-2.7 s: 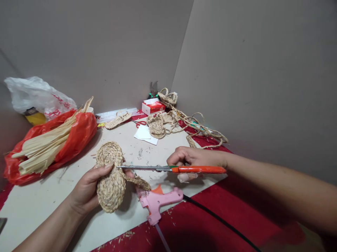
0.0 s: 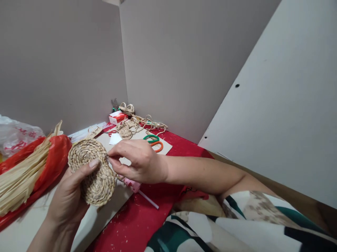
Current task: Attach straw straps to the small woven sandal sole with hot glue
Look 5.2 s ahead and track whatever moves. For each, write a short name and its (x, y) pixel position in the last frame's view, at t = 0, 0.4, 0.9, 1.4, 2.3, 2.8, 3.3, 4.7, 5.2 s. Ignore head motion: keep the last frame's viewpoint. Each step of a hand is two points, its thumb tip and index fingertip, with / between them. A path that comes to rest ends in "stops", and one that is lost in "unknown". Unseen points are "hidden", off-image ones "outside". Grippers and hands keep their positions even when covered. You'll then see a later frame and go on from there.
woven straw sandal sole: (93, 172) (104, 171) (118, 168) (107, 163) (89, 168) (92, 171) hidden (103, 175) (101, 176)
pink hot glue gun: (134, 185) (134, 185) (134, 185) (134, 185) (134, 180) (154, 147) (147, 137) (137, 167) (138, 159)
short braided straw cord: (121, 183) (121, 183) (121, 183) (121, 183) (121, 183) (127, 166) (129, 170) stops
left hand: (101, 161)/(94, 146) (111, 161)/(104, 150) (127, 159)/(119, 147) (112, 154)/(105, 145) (93, 164)/(91, 159) (95, 166)/(93, 161) unknown
right hand: (112, 160)/(112, 164) (124, 160)/(122, 163) (136, 160)/(137, 165) (132, 164)/(116, 159) (150, 179)/(141, 175) (153, 154)/(158, 159) (144, 150)/(133, 148) (136, 173)/(142, 168) (134, 168)/(136, 167)

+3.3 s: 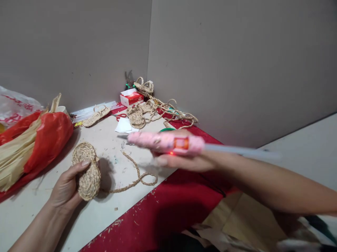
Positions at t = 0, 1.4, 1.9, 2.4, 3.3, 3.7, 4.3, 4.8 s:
woven straw sandal sole: hidden (96, 174) (93, 175) (90, 178) (94, 176) (97, 178) (94, 176) (83, 180)
pink hot glue gun: (166, 143) (142, 179) (146, 168) (140, 158) (142, 156) stops
right hand: (158, 164)/(138, 153) (139, 185)/(149, 179) (137, 181)/(140, 174) (143, 164)/(142, 155) (106, 176)/(113, 168) (118, 172)/(118, 176) (114, 190)/(109, 174) (121, 195)/(114, 183)

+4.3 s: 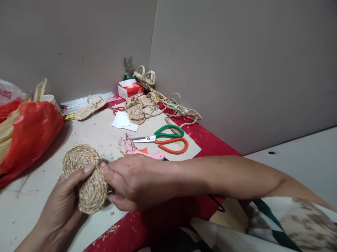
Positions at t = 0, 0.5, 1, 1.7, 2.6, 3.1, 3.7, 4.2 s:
woven straw sandal sole: (86, 178) (72, 185) (75, 184) (80, 182) (84, 182) (77, 175) (71, 167) (84, 191)
left hand: (97, 169)/(94, 159) (76, 174)/(76, 164) unknown
right hand: (109, 197)/(104, 177) (119, 208)/(110, 193) (94, 177)/(96, 175) (98, 179)/(104, 179) (114, 193)/(105, 177) outside/(93, 167) (97, 231)/(97, 192) (113, 170)/(113, 169)

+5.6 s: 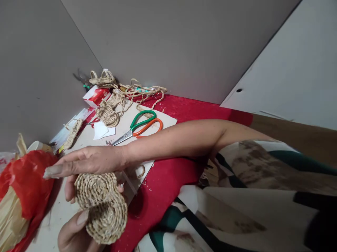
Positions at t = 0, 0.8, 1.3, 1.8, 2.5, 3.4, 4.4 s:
woven straw sandal sole: (102, 206) (57, 190) (53, 192) (54, 194) (52, 201) (68, 180) (56, 182)
left hand: (84, 205)/(87, 175) (50, 179)/(47, 167) (49, 181)/(43, 168) (58, 180)/(49, 168) (58, 188)/(54, 178) (79, 168)/(76, 167) (44, 183)/(53, 163)
right hand: (49, 178)/(49, 185) (54, 172)/(66, 167) (63, 181)/(65, 176) (70, 177)/(76, 180) (72, 185)/(76, 188) (83, 204)/(86, 178) (78, 193)/(64, 163)

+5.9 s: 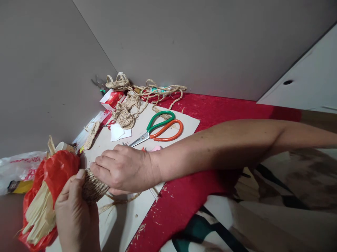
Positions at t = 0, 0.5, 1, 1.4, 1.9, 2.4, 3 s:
woven straw sandal sole: (94, 185) (90, 181) (101, 188) (91, 165) (90, 166) (89, 167) (87, 166)
left hand: (84, 172)/(88, 171) (85, 170)/(83, 170) (93, 175)/(92, 173) (76, 173)/(84, 168) (89, 171)/(91, 168) (90, 173)/(95, 171) (80, 182)/(84, 180)
right hand: (108, 185)/(97, 170) (88, 180)/(94, 162) (101, 175)/(100, 176) (95, 154)/(98, 152) (92, 162)/(103, 157) (88, 169)/(102, 164) (83, 168)/(103, 158)

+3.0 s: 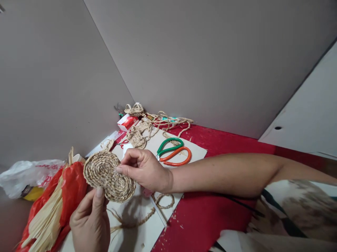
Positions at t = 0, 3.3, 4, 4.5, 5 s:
woven straw sandal sole: (110, 176) (107, 188) (108, 200) (109, 202) (105, 201)
left hand: (100, 190)/(101, 189) (98, 190)/(102, 184) (112, 190)/(110, 188) (114, 192)/(113, 193) (111, 189)/(109, 190)
right hand: (113, 175)/(125, 170) (104, 195)/(120, 197) (122, 198)/(129, 195) (123, 204)/(129, 202) (121, 197)/(125, 196)

